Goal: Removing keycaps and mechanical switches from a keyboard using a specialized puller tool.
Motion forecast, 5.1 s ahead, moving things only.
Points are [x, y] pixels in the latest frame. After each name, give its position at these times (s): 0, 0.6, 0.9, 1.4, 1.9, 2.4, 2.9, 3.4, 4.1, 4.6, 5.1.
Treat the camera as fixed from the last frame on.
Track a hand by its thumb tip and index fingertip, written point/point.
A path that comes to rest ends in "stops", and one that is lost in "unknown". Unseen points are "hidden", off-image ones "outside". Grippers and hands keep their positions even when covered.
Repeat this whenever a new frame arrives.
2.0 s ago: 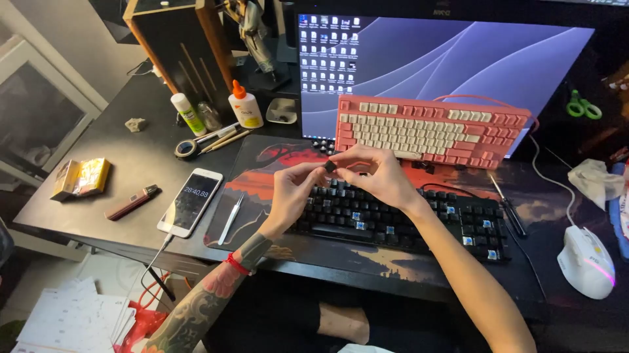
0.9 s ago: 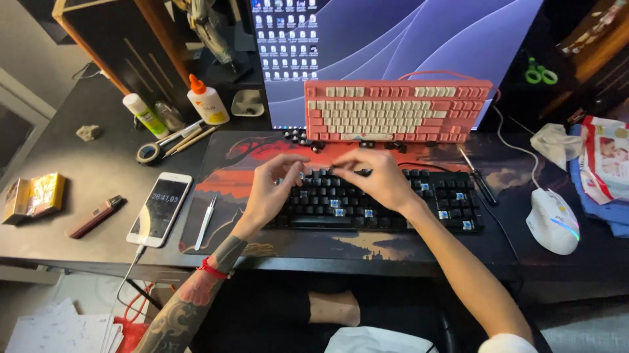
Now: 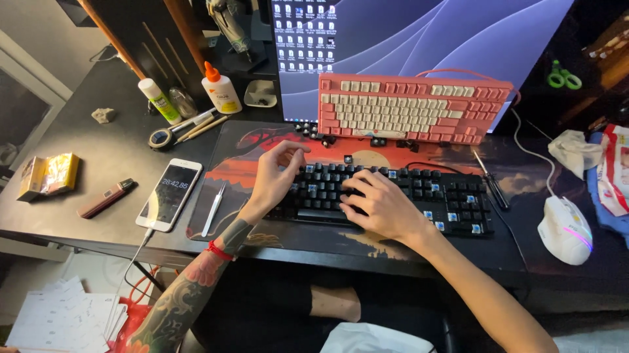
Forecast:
black keycap: [348, 159] [349, 161] [338, 159] [316, 156] [318, 154] [314, 155] [332, 173] [448, 198] [486, 223] [481, 226] [489, 227]
left hand: [299, 150]/[308, 149] [310, 165]/[308, 165] [309, 165]/[309, 163] [310, 161]/[314, 150] [312, 160]/[316, 146] [310, 158]/[316, 144] [324, 173]/[328, 152] [330, 181]/[339, 175] [319, 171]/[322, 170] stops
right hand: [340, 204]/[352, 208] [348, 151]/[349, 149] [332, 157]/[335, 153] [317, 157]/[318, 133] [322, 159]/[320, 142] [320, 162]/[318, 148] [334, 180]/[332, 167] [447, 204]/[449, 191] [483, 230]/[482, 218] [478, 231]/[481, 221] [485, 233]/[485, 221]

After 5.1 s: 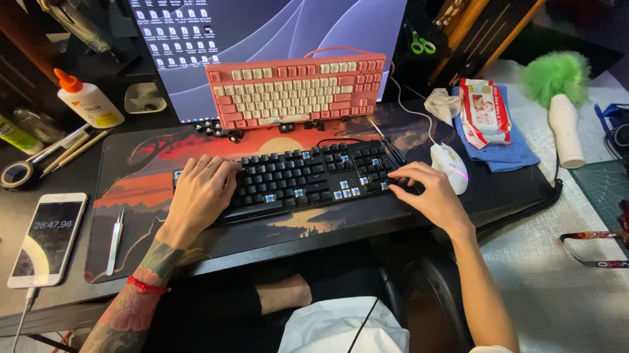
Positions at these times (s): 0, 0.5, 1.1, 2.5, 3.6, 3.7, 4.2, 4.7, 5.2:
black keycap: hidden hidden hidden hidden [302, 133] [302, 135] [337, 169] [354, 189] [353, 194]
right hand: [392, 188]/[389, 178] [387, 188]/[386, 182] [387, 186]/[388, 181] [388, 157]/[384, 159] [306, 141]/[299, 120] [306, 142]/[300, 128] [336, 174]/[330, 162] [358, 195]/[355, 180] [356, 198]/[356, 195]

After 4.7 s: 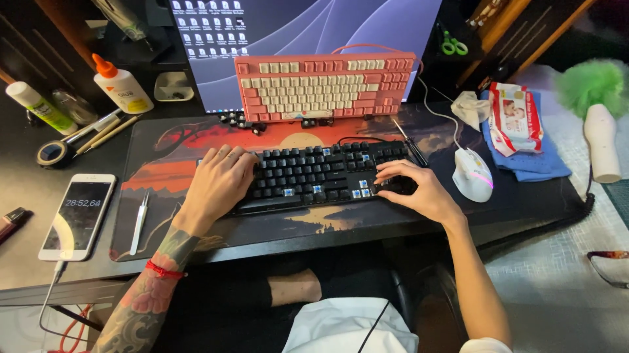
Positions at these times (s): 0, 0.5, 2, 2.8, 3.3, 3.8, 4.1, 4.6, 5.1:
black keycap: hidden hidden [311, 105] [326, 103] [324, 107] [337, 115] [386, 133] [401, 159] hidden
right hand: [379, 194]/[377, 179] [377, 198]/[377, 195] [309, 115]/[305, 100] [328, 111]/[323, 90] [326, 118]/[322, 96] [338, 123]/[333, 110] [386, 136]/[382, 126] [405, 162]/[401, 153] [403, 165]/[399, 159]

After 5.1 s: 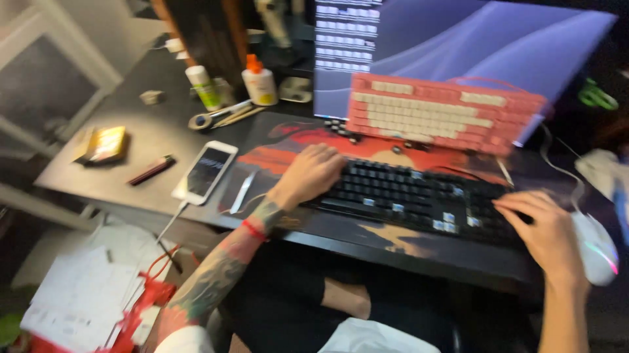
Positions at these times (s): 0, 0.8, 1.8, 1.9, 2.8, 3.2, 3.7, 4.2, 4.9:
black keycap: [396, 150] [396, 150] [416, 135] [414, 136] [450, 203] [452, 210] [448, 215] stops
right hand: [500, 211]/[497, 203] [481, 192]/[492, 197] [422, 136]/[411, 128] [422, 140]/[412, 128] [452, 206]/[443, 191] [452, 219]/[448, 202] [451, 224]/[445, 206] [455, 218]/[448, 208] [451, 224]/[449, 227]

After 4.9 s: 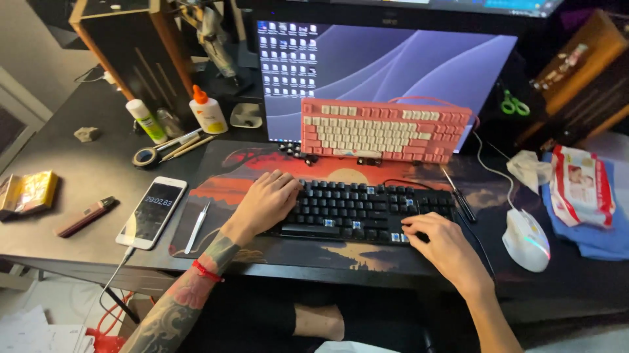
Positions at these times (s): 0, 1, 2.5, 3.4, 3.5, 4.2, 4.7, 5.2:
white wired gaming mouse: [526, 239] [526, 239] [525, 229] [515, 229] [515, 229] [516, 235] [515, 235] [518, 230]
left hand: [297, 188]/[297, 190] [323, 240]/[323, 174] [281, 158]/[280, 143] [275, 158]/[275, 148] stops
right hand: [408, 235]/[407, 237] [412, 241]/[403, 219] [518, 239]/[526, 208] [510, 232]/[512, 211] [509, 233]/[512, 211] [510, 244]/[510, 217] [510, 243]/[508, 217] [515, 234]/[518, 212]

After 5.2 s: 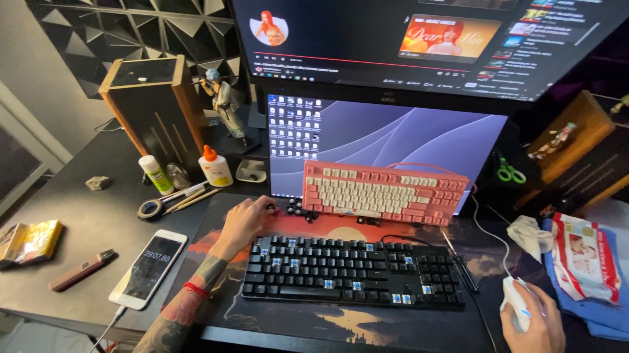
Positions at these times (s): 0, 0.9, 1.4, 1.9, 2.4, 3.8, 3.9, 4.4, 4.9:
black keycap: [270, 207] [268, 207] [264, 205] [265, 203] hidden hidden hidden [274, 200] [292, 211]
white wired gaming mouse: [516, 303] [524, 305] [522, 303] [522, 302] [522, 301] [515, 305] [515, 305] [514, 303] [524, 322]
left hand: [271, 214]/[272, 203] [266, 217]/[270, 203] [268, 211]/[267, 205] [268, 207]/[266, 203] [265, 206]/[267, 205] [271, 207]/[272, 203] [272, 207]/[273, 203] [279, 207]/[278, 196] [301, 222]/[305, 194]
right hand: [513, 307]/[514, 283] [516, 310]/[520, 287] [512, 310]/[520, 288] [513, 309]/[520, 287] [513, 308]/[522, 280] [513, 312]/[508, 287] [512, 313]/[509, 286] [509, 310]/[511, 280] [474, 280]/[474, 264]

